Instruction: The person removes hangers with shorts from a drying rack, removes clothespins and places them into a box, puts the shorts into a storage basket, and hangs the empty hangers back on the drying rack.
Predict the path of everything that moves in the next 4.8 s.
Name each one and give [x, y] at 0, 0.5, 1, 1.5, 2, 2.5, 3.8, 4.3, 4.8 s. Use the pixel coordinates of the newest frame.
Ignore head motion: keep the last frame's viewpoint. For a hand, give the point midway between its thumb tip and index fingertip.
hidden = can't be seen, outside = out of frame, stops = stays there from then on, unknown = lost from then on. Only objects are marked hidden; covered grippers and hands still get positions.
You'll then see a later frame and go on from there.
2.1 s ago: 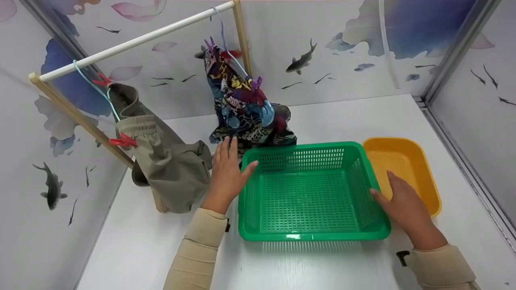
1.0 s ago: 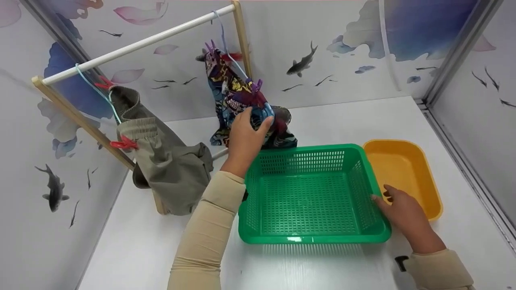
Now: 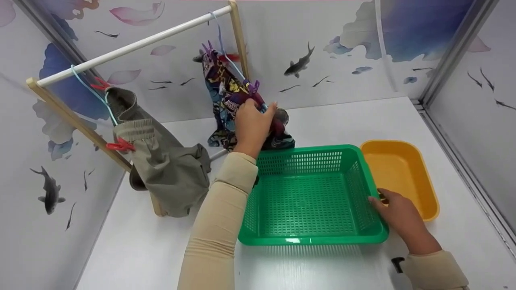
colorful comic-print shorts: [238, 106] [237, 106] [236, 104] [236, 103] [235, 104] [234, 105] [235, 108] [234, 115] [234, 124]
light blue hanger: [231, 63] [230, 63] [227, 63] [226, 64] [223, 64] [219, 65] [216, 66] [214, 74] [212, 84]
purple clothespin: [207, 48] [209, 48] [210, 46] [210, 46] [210, 46] [207, 45] [210, 38] [209, 42] [212, 50]
purple clothespin: [253, 88] [252, 89] [247, 92] [243, 92] [238, 94] [231, 94] [225, 100] [220, 109] [217, 121]
left hand: [271, 106] [267, 109] [263, 111] [258, 110] [253, 110] [247, 112] [243, 120] [237, 128] [233, 141]

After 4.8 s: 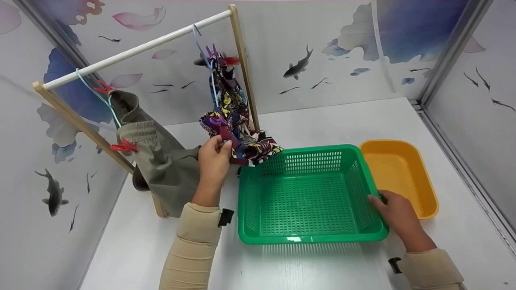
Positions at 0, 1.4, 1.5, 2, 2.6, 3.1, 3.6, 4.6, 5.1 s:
colorful comic-print shorts: [235, 124] [234, 137] [233, 138] [232, 138] [229, 139] [227, 141] [236, 141] [249, 137] [263, 136]
light blue hanger: [213, 85] [210, 99] [211, 100] [211, 100] [209, 98] [211, 99] [226, 101] [234, 101] [235, 105]
purple clothespin: [213, 52] [216, 65] [218, 65] [224, 62] [224, 61] [228, 63] [258, 69] [278, 65] [295, 64]
purple clothespin: [218, 122] [207, 149] [206, 151] [198, 154] [191, 155] [188, 159] [190, 159] [185, 161] [180, 165]
left hand: [234, 142] [220, 167] [218, 168] [207, 172] [200, 172] [194, 176] [196, 176] [191, 176] [188, 177]

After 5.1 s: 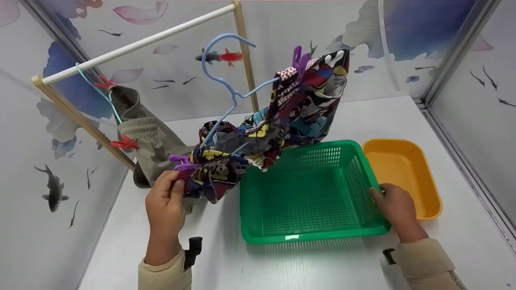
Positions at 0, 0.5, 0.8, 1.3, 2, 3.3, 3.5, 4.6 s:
colorful comic-print shorts: [266, 135] [275, 144] [279, 152] [290, 166] [293, 171] [294, 175] stops
light blue hanger: [238, 102] [248, 113] [255, 120] [283, 138] [294, 148] [309, 166] stops
purple clothespin: [300, 60] [313, 82] [319, 95] [335, 127] [339, 138] [356, 164] stops
purple clothespin: [182, 163] [188, 164] [196, 168] [220, 173] [232, 178] [245, 189] stops
left hand: [190, 175] [194, 177] [200, 181] [220, 185] [230, 190] [243, 197] stops
right hand: [376, 190] [376, 190] [376, 190] [377, 190] [375, 189] [367, 164] [363, 163] [359, 167]

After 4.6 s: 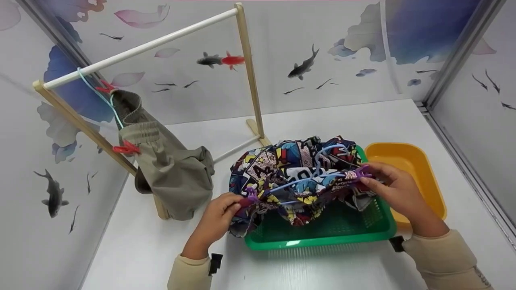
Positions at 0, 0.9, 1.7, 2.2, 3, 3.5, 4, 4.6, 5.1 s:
purple clothespin: [362, 172] [365, 176] [366, 179] [367, 181] [373, 180] [375, 179] [390, 173] [404, 175] [406, 179]
right hand: [364, 172] [368, 178] [368, 182] [371, 185] [378, 183] [381, 181] [394, 177] [403, 176] [402, 180]

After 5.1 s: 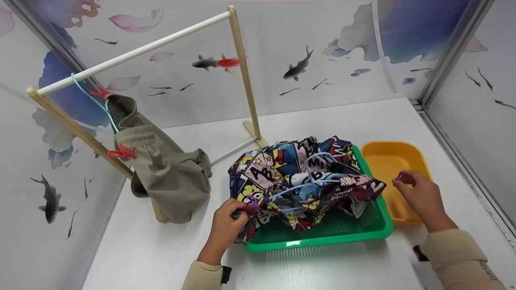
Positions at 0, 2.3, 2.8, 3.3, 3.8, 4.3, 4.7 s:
purple clothespin: [402, 177] hidden hidden hidden [395, 199] stops

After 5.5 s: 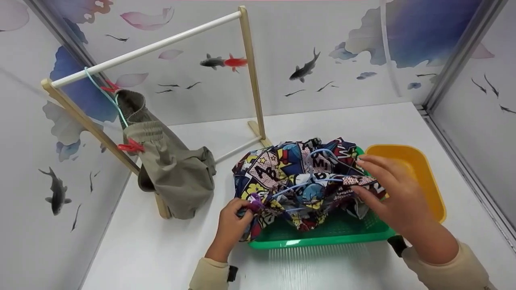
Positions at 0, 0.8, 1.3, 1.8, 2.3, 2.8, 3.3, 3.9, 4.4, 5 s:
light blue hanger: [314, 180] [311, 181] [314, 166] [316, 172] [315, 178] stops
right hand: [357, 178] [313, 190] [294, 193] [281, 191] [269, 195] [261, 196] [257, 198] [256, 202] [257, 204] [257, 209]

